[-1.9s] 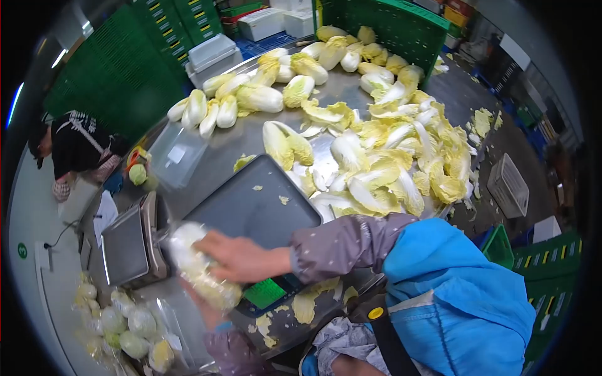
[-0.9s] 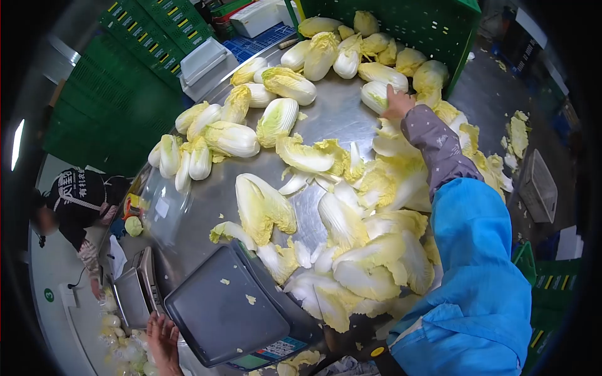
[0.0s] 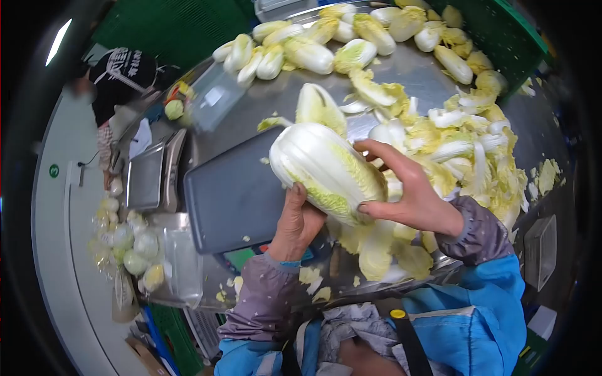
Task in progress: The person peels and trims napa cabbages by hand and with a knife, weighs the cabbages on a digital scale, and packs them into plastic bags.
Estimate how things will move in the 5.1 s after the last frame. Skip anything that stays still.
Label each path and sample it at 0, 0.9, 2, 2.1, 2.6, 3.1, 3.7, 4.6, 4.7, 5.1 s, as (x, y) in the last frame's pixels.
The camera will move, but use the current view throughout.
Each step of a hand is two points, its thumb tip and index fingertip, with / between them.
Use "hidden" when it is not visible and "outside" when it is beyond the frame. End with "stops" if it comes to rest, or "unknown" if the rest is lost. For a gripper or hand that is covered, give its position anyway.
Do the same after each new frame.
green-tinged napa cabbage: (327, 173) (225, 267) (266, 272) (268, 275) (282, 298) (261, 288) (257, 281) (286, 289) (291, 289) (298, 277)
left hand: (302, 183)/(309, 154) (274, 262)/(255, 224) (309, 281)/(262, 231) (309, 276)/(264, 226) (260, 278)/(305, 255) (249, 262)/(298, 239) (260, 250)/(273, 218) (264, 248)/(310, 237) (273, 247)/(307, 230) (327, 266)/(290, 224)
right hand: (364, 206)/(363, 143) (298, 253)/(284, 228) (325, 252)/(314, 226) (326, 250)/(314, 223) (393, 154)/(388, 132) (324, 249)/(305, 214) (300, 284)/(305, 221) (333, 263)/(340, 223) (327, 276)/(330, 240) (338, 266)/(323, 235)

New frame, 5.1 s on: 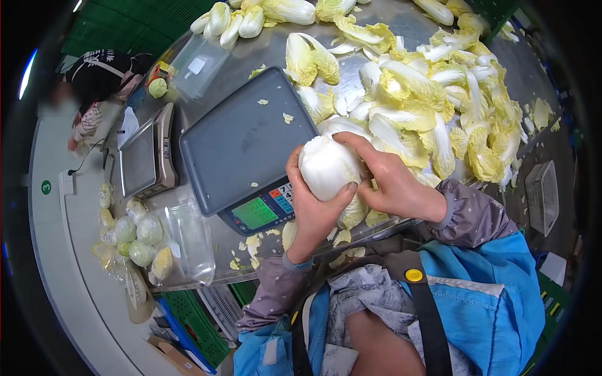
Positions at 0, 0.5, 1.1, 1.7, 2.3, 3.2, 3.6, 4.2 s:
green-tinged napa cabbage: (332, 173) (332, 201) (337, 210) (293, 180) (262, 168) (255, 166) (231, 155) (233, 148)
slender napa cabbage: (308, 58) (308, 58) (308, 58) (308, 58) (308, 58) (308, 58) (302, 55) (336, 47)
left hand: (351, 185)/(302, 147) (295, 172)/(341, 166) (296, 187)/(340, 169) (254, 156)/(290, 138) (208, 172)/(238, 129) (217, 170)/(235, 147) (230, 159)/(199, 142) (244, 127)/(218, 103)
right hand: (364, 180)/(343, 143) (390, 114)/(378, 95) (375, 85)/(372, 90) (362, 229)/(361, 216) (363, 184)/(350, 151) (308, 201)/(295, 181) (309, 71)/(313, 64) (356, 40)/(339, 50)

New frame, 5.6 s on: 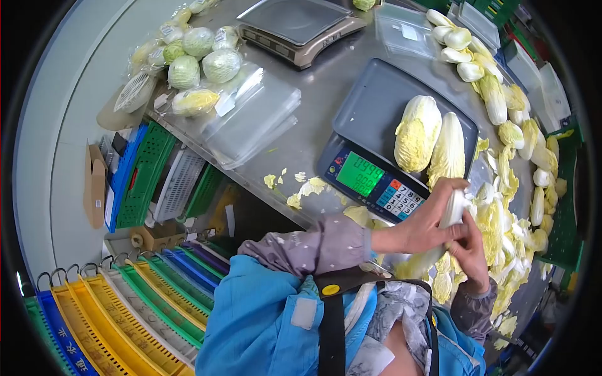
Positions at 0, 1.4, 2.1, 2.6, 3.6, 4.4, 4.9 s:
green-tinged napa cabbage: (418, 133) (418, 133) (418, 133) (418, 133) (297, 179) (258, 161) (258, 161)
slender napa cabbage: (448, 150) (335, 190) (294, 162) (278, 152) stops
clear plastic bag: (252, 118) (306, 146) (283, 161) (267, 152) (253, 166) (245, 178) (256, 184)
left hand: (460, 217)/(458, 181) (290, 151)/(294, 144) (268, 198)/(263, 189) (263, 205)/(265, 205) (278, 203)/(270, 187) (274, 235)/(284, 235) (277, 236)/(286, 240)
right hand: (448, 246)/(459, 206) (372, 221)/(357, 162) (295, 173)/(306, 136) (308, 196)/(302, 169) (312, 192)/(307, 168) (283, 234)/(281, 226) (288, 244)/(285, 238)

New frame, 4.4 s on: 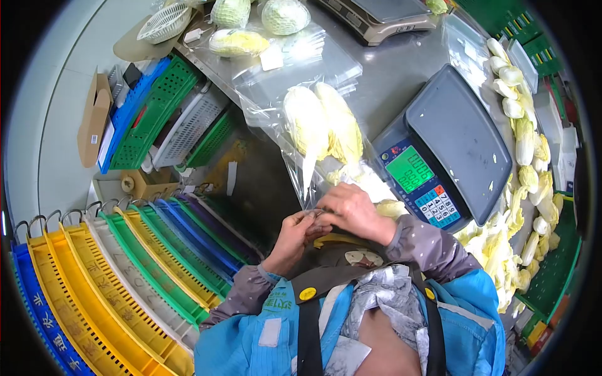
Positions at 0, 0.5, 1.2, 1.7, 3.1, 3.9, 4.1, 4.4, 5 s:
green-tinged napa cabbage: (306, 122) (306, 122) (306, 122) (306, 122) (317, 196) outside outside hidden hidden
slender napa cabbage: (340, 122) (340, 122) (340, 122) (340, 122) (353, 201) outside hidden hidden hidden
clear plastic bag: (318, 143) (324, 151) (323, 158) (318, 153) (333, 197) outside outside hidden hidden
left hand: (311, 212)/(320, 213) (315, 213)/(323, 219) (302, 213)/(313, 216) (286, 224)/(293, 216) (304, 194)/(295, 182) outside outside outside (493, 119)/(489, 111)
right hand: (326, 214)/(326, 204) (330, 225)/(329, 219) (350, 232)/(351, 221) (418, 280)/(419, 275) (363, 203)/(373, 191) (420, 189)/(410, 181) (441, 218)/(432, 209) (478, 247)/(474, 238) (522, 275)/(529, 278)

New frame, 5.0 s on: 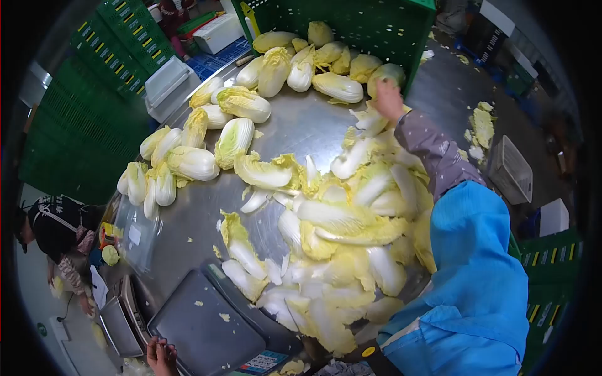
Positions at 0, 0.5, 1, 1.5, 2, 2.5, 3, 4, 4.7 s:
large napa cabbage: (386, 80) (383, 79) (356, 139) outside outside outside outside outside outside
left hand: (160, 346)/(157, 339) (170, 331)/(166, 324) (234, 325)/(230, 312) (264, 372)/(246, 333) outside/(297, 360) outside/(251, 353) outside/(246, 359) outside/(233, 361) outside/(221, 359)
right hand: (374, 100)/(375, 81) (375, 86)/(381, 68) (422, 138)/(387, 127) outside/(294, 327) (287, 258)/(308, 226) outside outside outside outside/(225, 366)

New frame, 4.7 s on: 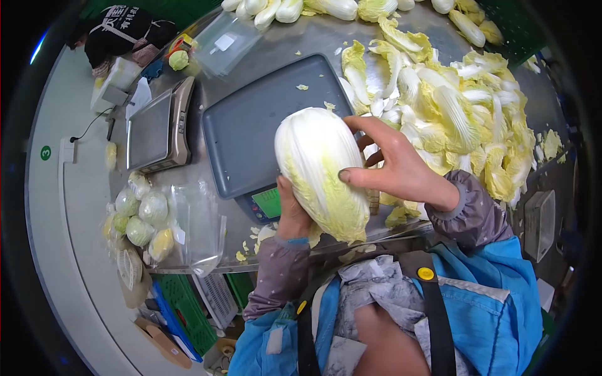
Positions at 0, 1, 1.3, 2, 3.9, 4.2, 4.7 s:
large napa cabbage: (322, 173) (328, 173) (280, 131) (283, 121) (282, 145) (323, 158) (353, 129)
clear plastic bag: (197, 226) (197, 226) (197, 226) (195, 222) (154, 139) (278, 95) (278, 72)
left hand: (276, 171)/(307, 144) (280, 155)/(315, 131) (255, 101)/(271, 98) (200, 230)/(198, 227) (168, 150)/(167, 142) (270, 115)/(275, 106) (334, 123)/(339, 105)
right hand: (352, 173)/(350, 120) (358, 219)/(353, 176) (395, 235)/(387, 223) (387, 193)/(375, 173) (354, 171)/(300, 120) (376, 177)/(345, 133) (376, 156)/(377, 110)

